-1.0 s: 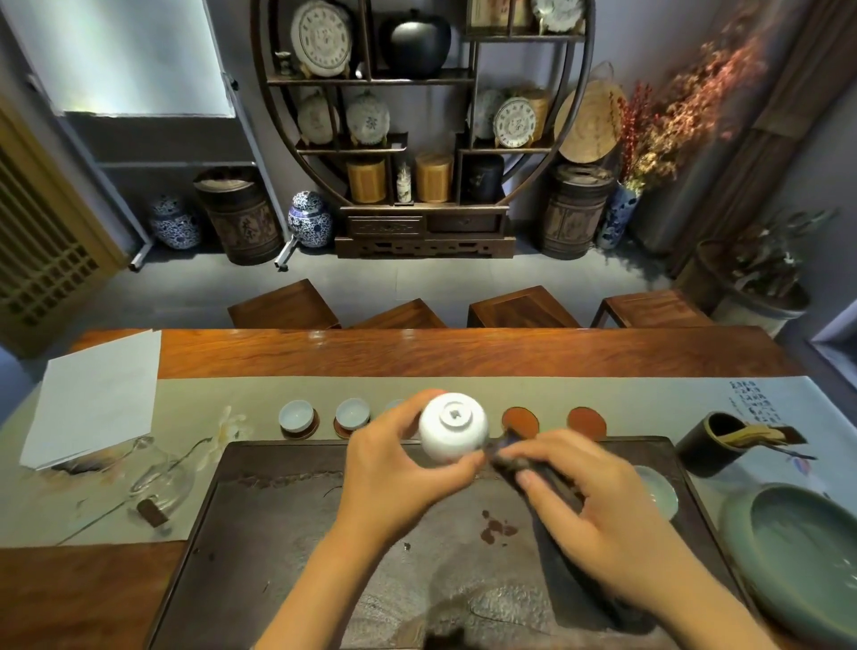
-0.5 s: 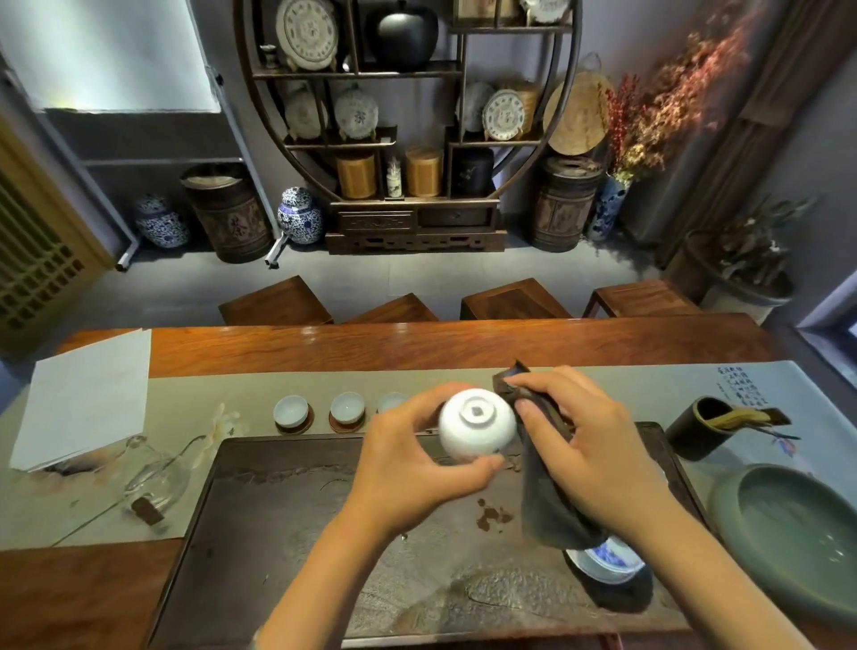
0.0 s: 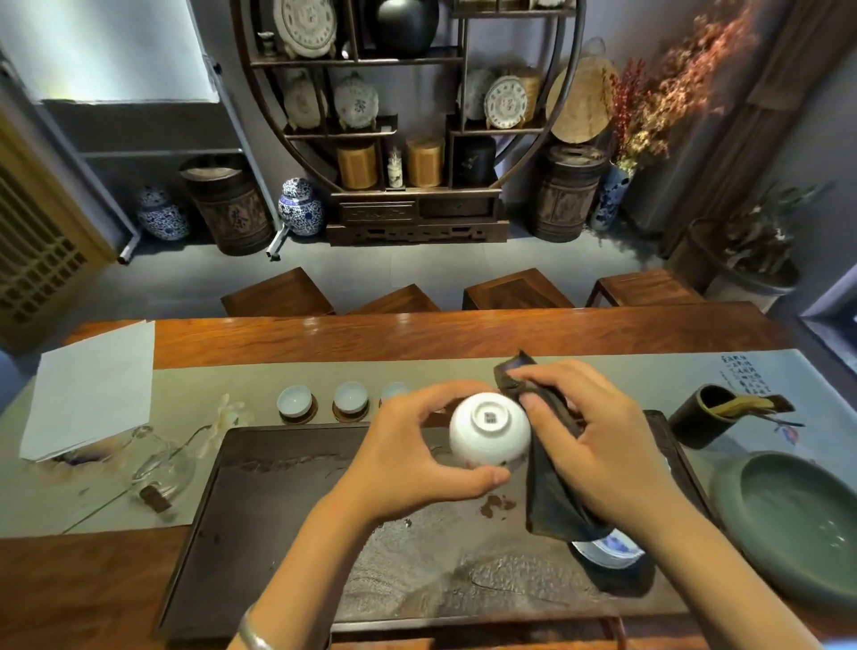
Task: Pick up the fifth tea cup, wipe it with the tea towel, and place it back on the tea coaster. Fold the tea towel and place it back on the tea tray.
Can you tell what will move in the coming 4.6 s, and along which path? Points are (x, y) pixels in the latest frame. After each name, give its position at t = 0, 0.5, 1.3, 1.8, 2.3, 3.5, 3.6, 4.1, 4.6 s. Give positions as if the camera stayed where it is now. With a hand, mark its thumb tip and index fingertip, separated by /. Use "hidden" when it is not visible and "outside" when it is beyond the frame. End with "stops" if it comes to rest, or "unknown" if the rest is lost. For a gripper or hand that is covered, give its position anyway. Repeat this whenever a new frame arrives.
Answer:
small white tea cup: (489, 429) (455, 382) (495, 423) (468, 400) (528, 362) (524, 393) stops
dark grey tea towel: (552, 469) (559, 512) (582, 488) (558, 504) (566, 482) (625, 394) (622, 392) (590, 390) (505, 440)
left hand: (504, 468)/(498, 391) (482, 411)/(459, 356) (513, 459)/(500, 395) (494, 431)/(463, 381) (552, 386)/(523, 349) (537, 409)/(511, 384) (536, 410)/(511, 384) (593, 396)/(583, 395) (522, 449)/(511, 431)
right hand: (528, 398)/(509, 374) (523, 438)/(506, 412) (554, 414)/(540, 389) (522, 445)/(504, 422) (547, 431)/(535, 407) (608, 370)/(599, 356) (606, 369)/(596, 356) (584, 355)/(567, 346) (495, 413)/(501, 385)

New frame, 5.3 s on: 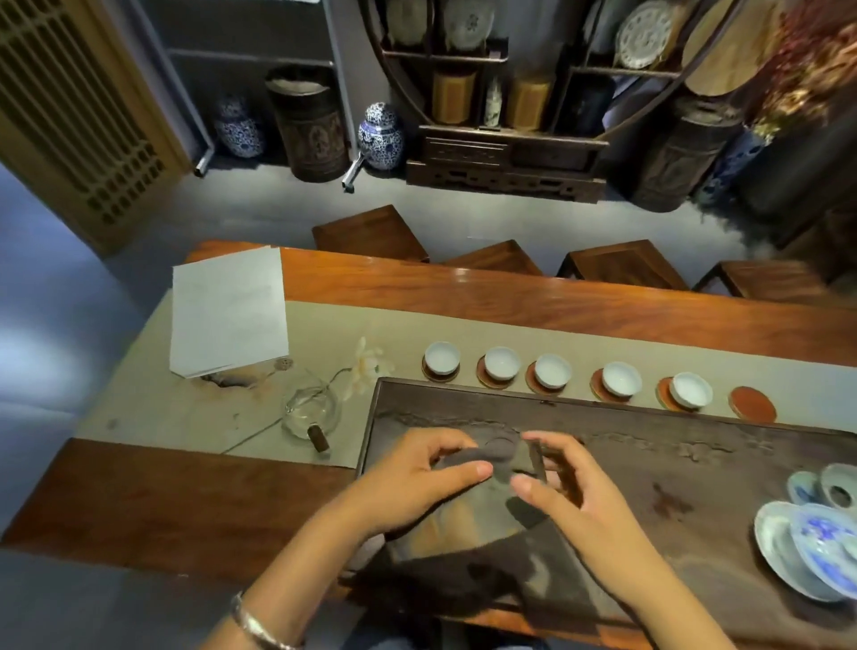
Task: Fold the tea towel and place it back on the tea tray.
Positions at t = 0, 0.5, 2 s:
dark grey tea towel: (475, 499) (446, 491) (435, 424)
left hand: (492, 462)/(491, 476) (417, 460)/(419, 457) (425, 458)/(413, 457)
right hand: (508, 484)/(514, 442) (472, 451)/(473, 461) (495, 469)/(504, 469)

